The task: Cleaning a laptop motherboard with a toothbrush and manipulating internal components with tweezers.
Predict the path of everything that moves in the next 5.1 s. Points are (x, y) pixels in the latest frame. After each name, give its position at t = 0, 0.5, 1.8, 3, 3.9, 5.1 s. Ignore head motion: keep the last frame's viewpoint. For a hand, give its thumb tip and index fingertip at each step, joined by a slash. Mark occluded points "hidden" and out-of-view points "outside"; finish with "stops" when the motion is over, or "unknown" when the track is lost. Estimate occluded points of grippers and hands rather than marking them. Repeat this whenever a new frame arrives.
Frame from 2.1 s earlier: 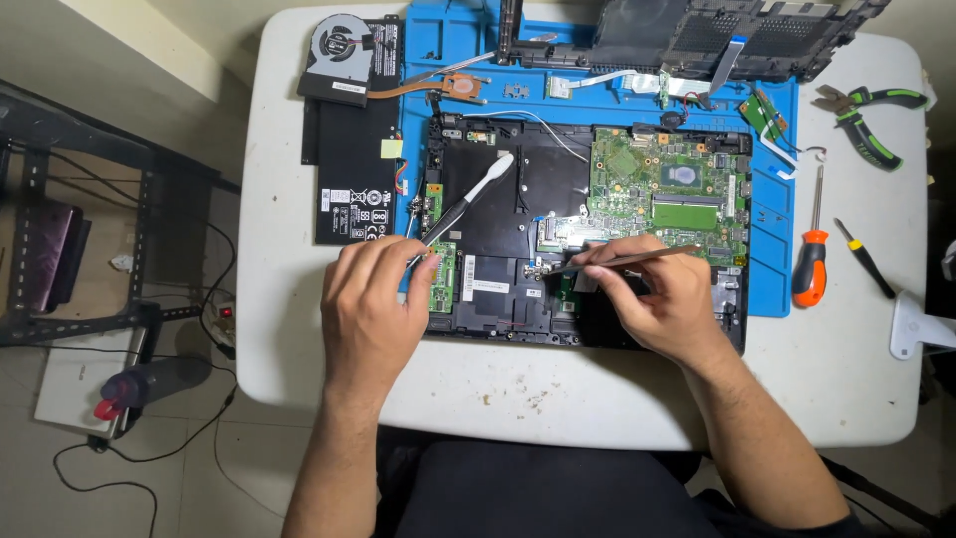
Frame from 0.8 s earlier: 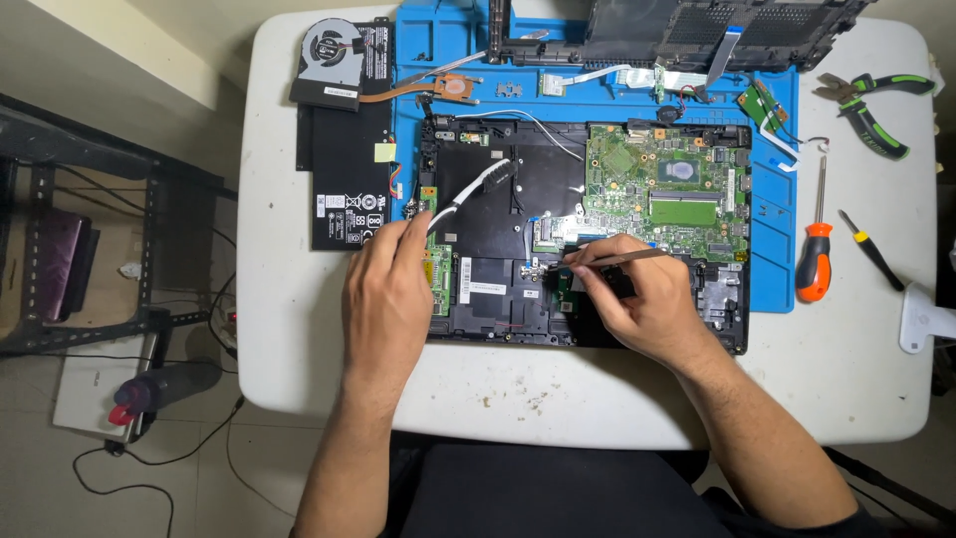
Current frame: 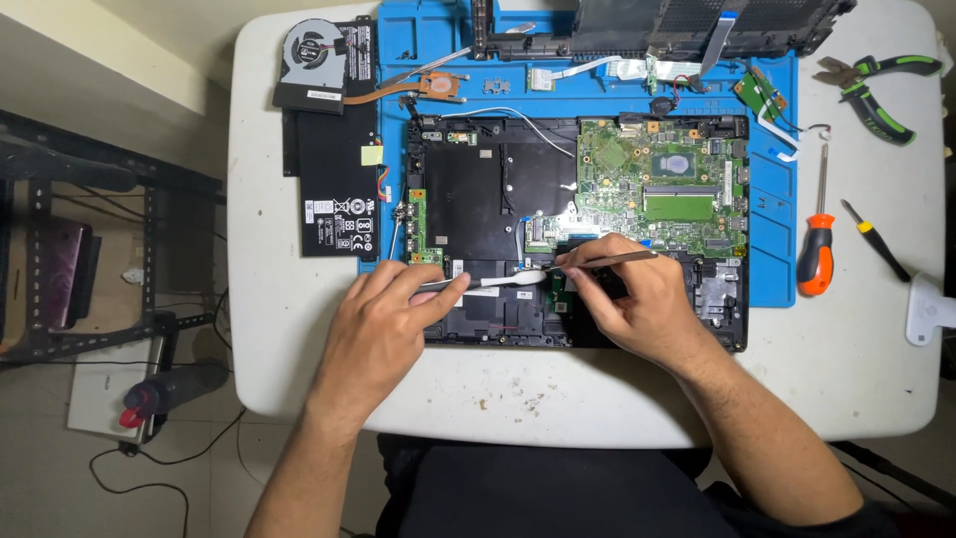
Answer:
white and gray toothbrush: (466, 282) (463, 272) (452, 278) (455, 283) (437, 261) (433, 258)
left hand: (421, 299)/(461, 292) (423, 281)/(457, 282) (404, 291)/(445, 289) (406, 301)/(447, 296) (397, 299)/(424, 262) (395, 298)/(420, 260)

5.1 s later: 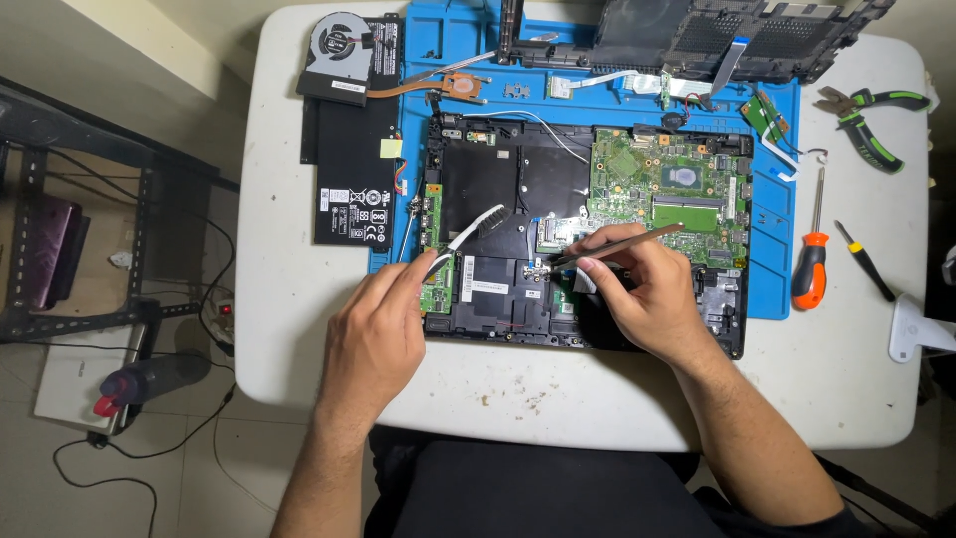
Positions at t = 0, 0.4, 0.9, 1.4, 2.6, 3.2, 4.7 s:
white and gray toothbrush: (448, 251) (445, 252) (443, 253) (448, 283) (475, 319) (472, 310) (453, 312)
metal tweezers: (614, 247) (614, 240) (616, 239) (610, 263) (606, 280) (601, 283) (598, 287)
thin white ribbon cable with blue tip: (533, 242) (533, 242) (531, 313) (530, 316) (518, 317) (523, 315) (528, 318)
left hand: (408, 288)/(435, 253) (407, 288)/(433, 253) (406, 287)/(431, 254) (411, 312)/(444, 288) (427, 347)/(468, 324) (416, 344)/(466, 316) (393, 339)/(446, 317)
right hand: (576, 258)/(581, 247) (579, 252)/(583, 239) (581, 253)/(586, 238) (575, 271)/(579, 266) (573, 287)/(573, 283) stops

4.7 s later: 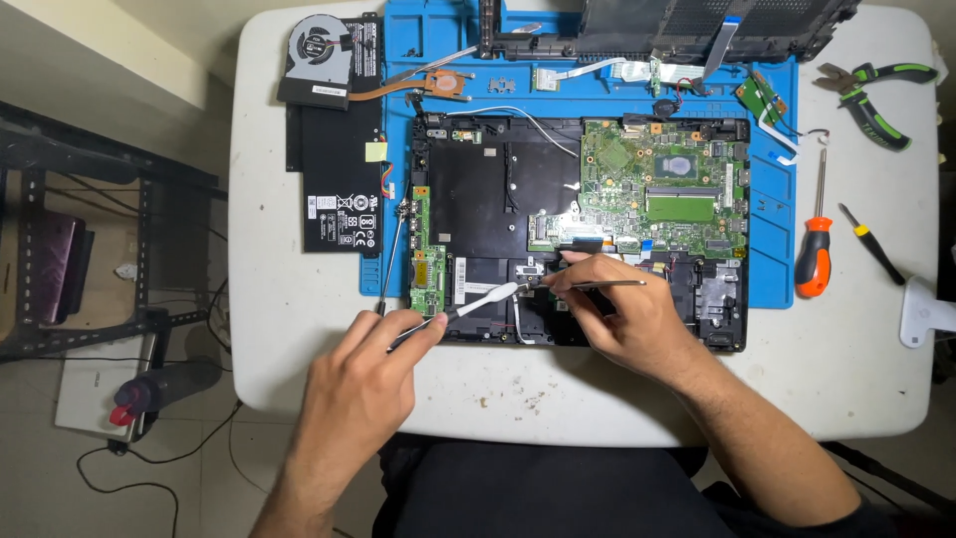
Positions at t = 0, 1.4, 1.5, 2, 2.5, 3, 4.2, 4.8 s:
white and gray toothbrush: (445, 315) (462, 308) (454, 313) (453, 313) (412, 315) (423, 316) (429, 328) (432, 323)
metal tweezers: (590, 284) (590, 284) (590, 283) (588, 284) (612, 311) (597, 326) (587, 331) (586, 221)
thin white ribbon cable with blue tip: (518, 320) (518, 317) (519, 318) (519, 320) (513, 322) (508, 320) (523, 317) (521, 293)
left hand: (385, 346)/(438, 321) (397, 339)/(455, 313) (389, 348)/(446, 319) (397, 344)/(446, 316) (371, 335)/(398, 318) (381, 334)/(411, 318) (390, 344)/(415, 329) (398, 341)/(418, 323)
right hand: (564, 292)/(560, 283) (563, 291)/(559, 284) (563, 291)/(561, 284) (564, 291)/(557, 284) (581, 319)/(569, 308) (579, 323)/(556, 318) (567, 324)/(548, 320) (573, 262)/(577, 195)

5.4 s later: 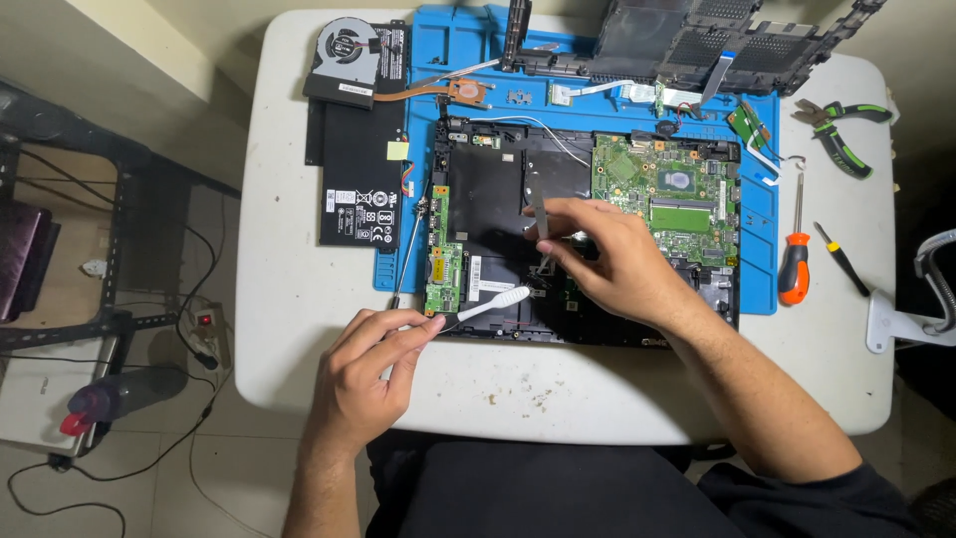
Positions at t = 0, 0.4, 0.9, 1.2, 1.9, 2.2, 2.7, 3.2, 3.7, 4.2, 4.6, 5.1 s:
white and gray toothbrush: (451, 318) (440, 306) (456, 305) (456, 307) (458, 314) (456, 313) (457, 314) (458, 312) (454, 302) (400, 235) (505, 289) (450, 251)
metal tweezers: (541, 227) (660, 250) (611, 295) (597, 299) (600, 298) (602, 281) (603, 266) (608, 265) (629, 264) (765, 190) (753, 209) (756, 212)
thin white ribbon cable with blue tip: (544, 265) (539, 241) stops
left hand: (413, 337)/(439, 319) (397, 325)/(426, 309) (411, 324)/(442, 306) (413, 325)/(442, 307) (414, 332)/(445, 313) (412, 332)/(443, 313) (413, 333)/(444, 314) (417, 329)/(444, 312) (417, 322)/(441, 303) (392, 279)/(389, 253) (478, 310)/(492, 287) (428, 288)/(435, 258)
right hand: (541, 249)/(534, 216) (627, 256)/(662, 237) (588, 297)/(595, 288) (578, 303)/(588, 290) (582, 297)/(592, 288) (584, 283)/(593, 276) (586, 273)/(593, 263) (589, 270)/(597, 262) (602, 271)/(614, 258) (722, 192)/(750, 179) (719, 199)/(746, 199) (716, 205)/(745, 201)

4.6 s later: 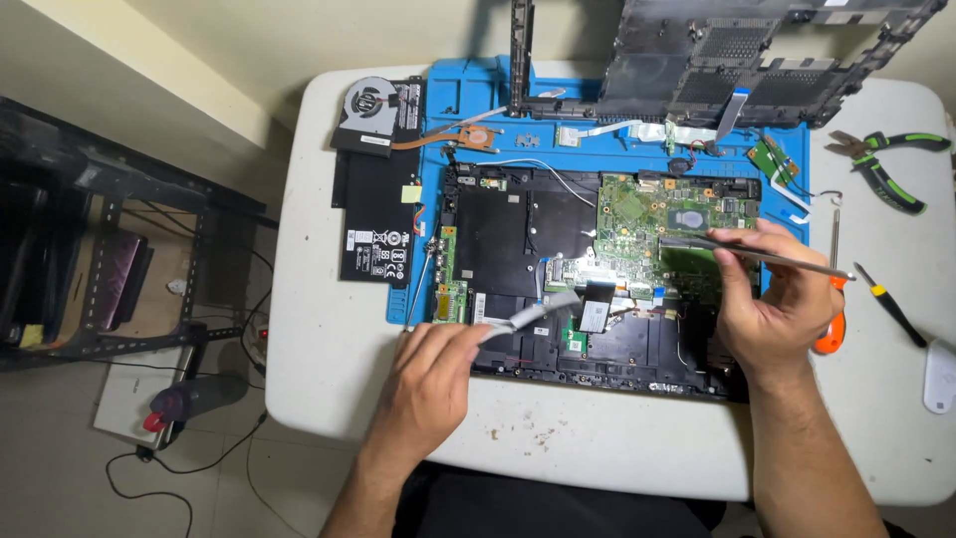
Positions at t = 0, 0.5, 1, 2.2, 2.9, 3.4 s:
white and gray toothbrush: (500, 329) (450, 291) (439, 314) (434, 293) (466, 218) (474, 211)
metal tweezers: (759, 256) (762, 259) (744, 259) (750, 247) (746, 247) (740, 246)
left hand: (474, 349)/(488, 327) (428, 326)/(435, 298) (374, 328)/(442, 312) (387, 298)/(436, 285) (415, 232)/(470, 211) (424, 230)/(476, 203)
right hand: (724, 244)/(750, 245) (720, 250)/(749, 248) (709, 247)/(733, 249) (714, 240)/(737, 236) (708, 240)/(731, 234) (704, 241)/(727, 236)

